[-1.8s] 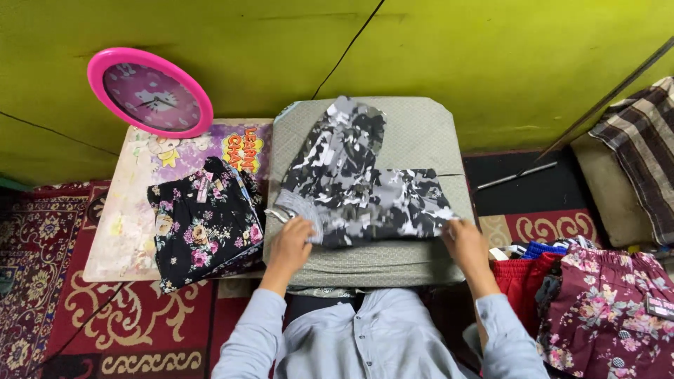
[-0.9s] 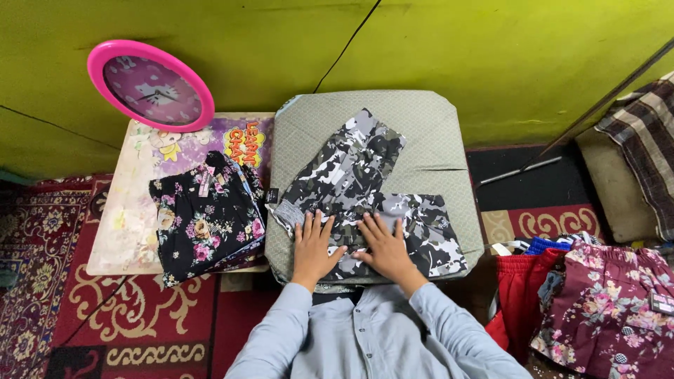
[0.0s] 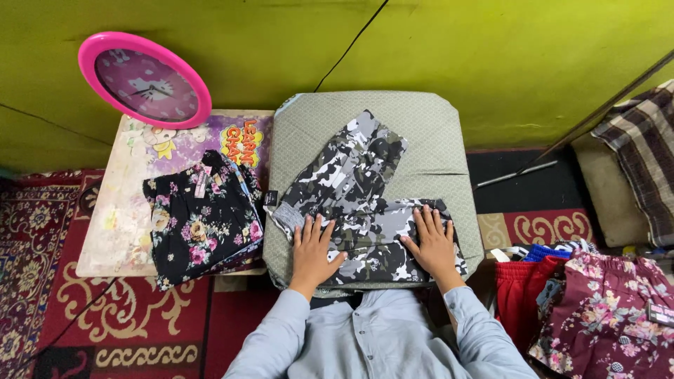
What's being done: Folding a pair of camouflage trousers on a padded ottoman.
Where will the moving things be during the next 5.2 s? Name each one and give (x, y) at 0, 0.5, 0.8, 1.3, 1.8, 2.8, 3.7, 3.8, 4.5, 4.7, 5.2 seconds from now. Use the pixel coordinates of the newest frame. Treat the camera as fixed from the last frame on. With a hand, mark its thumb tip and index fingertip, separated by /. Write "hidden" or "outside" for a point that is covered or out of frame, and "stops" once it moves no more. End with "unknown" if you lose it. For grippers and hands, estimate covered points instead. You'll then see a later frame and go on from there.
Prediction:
grey camouflage trousers: (361, 207) (366, 195) (359, 202) (359, 202) (362, 199) (360, 211) (361, 214) (360, 211) (360, 191) (349, 190) (352, 193)
left hand: (345, 255)/(333, 222) (332, 226)/(311, 193) (333, 224)/(311, 194) (332, 223)/(309, 194) (323, 224)/(308, 194) (325, 250)/(322, 247) (320, 242)/(315, 236) (318, 242)/(314, 236) (315, 231)/(305, 232) (311, 239)/(305, 235) (311, 233)/(307, 237)
right hand: (401, 238)/(415, 212) (321, 215)/(321, 186) (361, 164)/(371, 141) (319, 199)/(318, 163) (308, 232)/(315, 195) (438, 250)/(435, 243) (450, 251)/(449, 248) (456, 252)/(452, 249) (424, 150)/(423, 143) (389, 144)/(385, 144) (396, 157)/(390, 156)

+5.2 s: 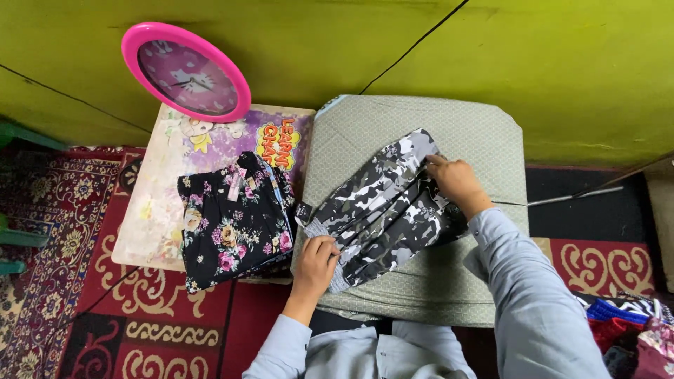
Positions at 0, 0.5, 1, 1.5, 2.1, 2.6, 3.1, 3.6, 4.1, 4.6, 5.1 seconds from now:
grey camouflage trousers: (384, 211) (387, 205) (418, 168) (396, 246) (397, 252) (394, 254) (396, 254) (393, 257) (391, 261) (391, 264) (387, 260)
left hand: (337, 251)/(333, 256) (313, 223)/(310, 222) (306, 187)/(327, 178) (322, 280)/(328, 280) (387, 277)/(373, 241) (380, 277)/(370, 239) (382, 277)/(372, 240) (382, 285)/(372, 242) (365, 263)/(355, 232) (367, 270)/(359, 231) (363, 267)/(353, 234)
right hand: (437, 174)/(430, 171) (466, 156)/(462, 148) (550, 181)/(561, 174) (479, 294)/(477, 291) (384, 271)/(392, 242) (401, 257)/(426, 226) (429, 242)/(449, 216) (451, 307)/(453, 287) (428, 263)/(422, 262) (398, 269)/(410, 241) (385, 254)/(405, 226)

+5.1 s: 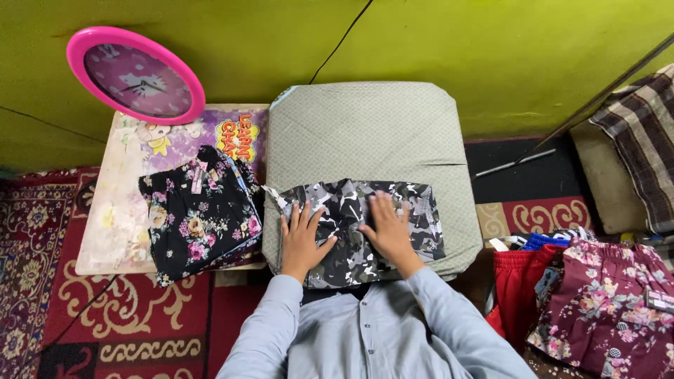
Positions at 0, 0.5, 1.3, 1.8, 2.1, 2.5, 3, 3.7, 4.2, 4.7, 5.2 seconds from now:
grey camouflage trousers: (358, 228) (354, 226) (360, 225) (365, 223) (364, 221) (362, 223) (363, 220) (365, 222) (366, 221) (374, 230) (360, 211)
left hand: (336, 238)/(323, 208) (334, 235)/(321, 207) (310, 232)/(295, 206) (337, 238)/(317, 205) (351, 253)/(342, 215) (352, 255)/(337, 215) (353, 255)/(337, 214) (306, 278)/(312, 255) (306, 260)/(311, 249) (290, 226)/(285, 211) (342, 231)/(329, 204)
right hand: (355, 223)/(371, 196) (358, 211)/(373, 185) (326, 281)/(314, 249) (498, 241)/(498, 229) (371, 235)/(385, 206) (394, 233)/(416, 205) (385, 200)/(405, 175) (405, 266)/(411, 229) (383, 270)/(379, 239) (479, 223)/(478, 204) (348, 240)/(352, 207)

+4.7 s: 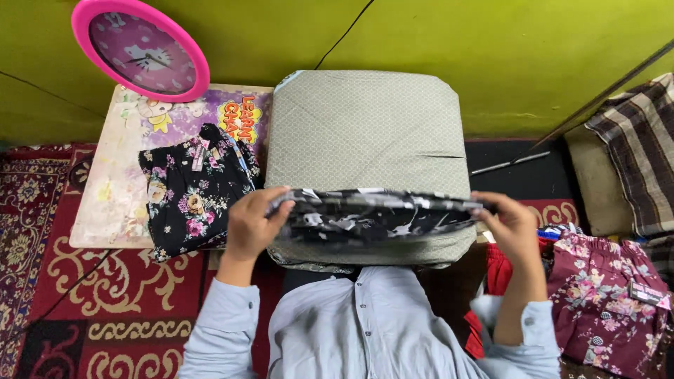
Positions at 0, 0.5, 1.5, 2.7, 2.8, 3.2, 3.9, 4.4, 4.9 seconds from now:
grey camouflage trousers: (374, 214) (359, 198) (355, 201) (355, 201) (353, 207) (352, 201) (361, 205) stops
left hand: (294, 203)/(289, 189) (341, 216)/(330, 190) (339, 224)/(327, 194) (274, 203)/(272, 177) (298, 200)/(276, 188) (323, 218)/(306, 186) (322, 153)/(319, 163) (313, 169)/(312, 171) (318, 160)/(313, 163)
right hand: (473, 213)/(473, 194) (346, 226)/(352, 194) (362, 197)/(371, 165) (316, 251)/(305, 242) (321, 244)/(320, 216) (379, 202)/(399, 178) (379, 195)/(394, 175) unknown

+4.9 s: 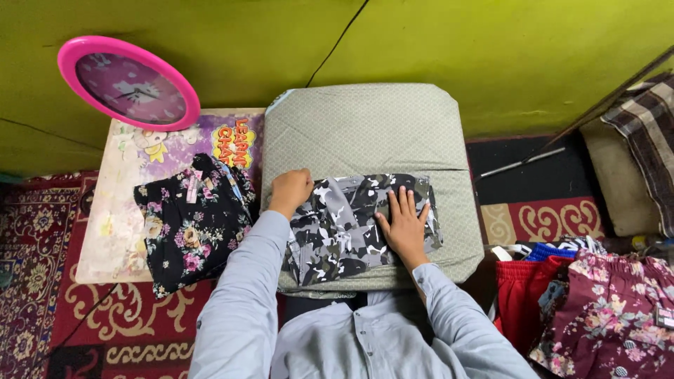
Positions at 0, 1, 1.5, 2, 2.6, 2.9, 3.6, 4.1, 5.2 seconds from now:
grey camouflage trousers: (358, 225) (350, 225) (351, 227) (349, 229) (346, 232) (348, 231) (353, 228) (353, 229) (350, 223)
left hand: (310, 182)/(305, 185) (284, 214)/(274, 196) (301, 229)/(286, 207) (298, 230)/(285, 209) (292, 234)/(273, 212) (290, 236)/(269, 213) (329, 252)/(307, 210) (328, 251)/(307, 210) (300, 201)/(304, 187)
right hand: (375, 214)/(390, 191) (361, 210)/(356, 187) (347, 206)/(346, 183) (362, 225)/(371, 198) (311, 302)/(300, 255) (313, 275)/(302, 255) (357, 229)/(374, 198) (394, 231)/(413, 201) (406, 192)/(394, 167)

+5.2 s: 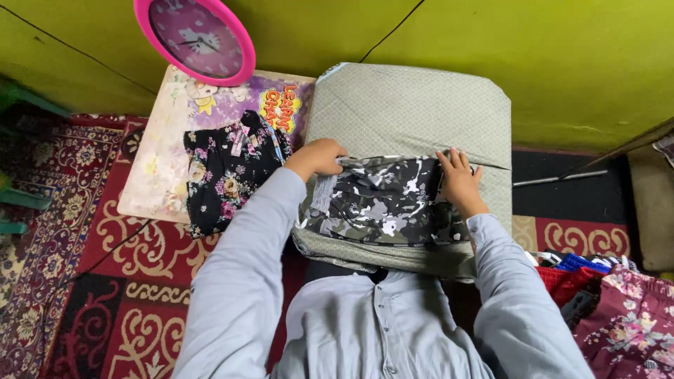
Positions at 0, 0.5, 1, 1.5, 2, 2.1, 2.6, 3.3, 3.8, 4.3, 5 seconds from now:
grey camouflage trousers: (383, 199) (397, 141) (384, 209) (384, 211) (384, 208) (386, 208) stops
left hand: (341, 168)/(346, 156) (326, 149)/(320, 172) (359, 211)/(354, 191) (369, 227)/(362, 196) (370, 230)/(363, 194) (370, 229)/(364, 193) (372, 228)/(367, 191) (318, 242)/(321, 231) (323, 231)/(320, 215) (355, 224)/(345, 199) (353, 225)/(345, 199)
right hand: (444, 180)/(436, 153) (482, 183)/(483, 181) (405, 208)/(416, 191) (419, 217)/(439, 194) (386, 192)/(404, 168) (388, 193)/(405, 168) (386, 238)/(399, 203) (437, 263)/(434, 243) (450, 238)/(445, 232) (380, 225)/(398, 192) (409, 205)/(430, 177)

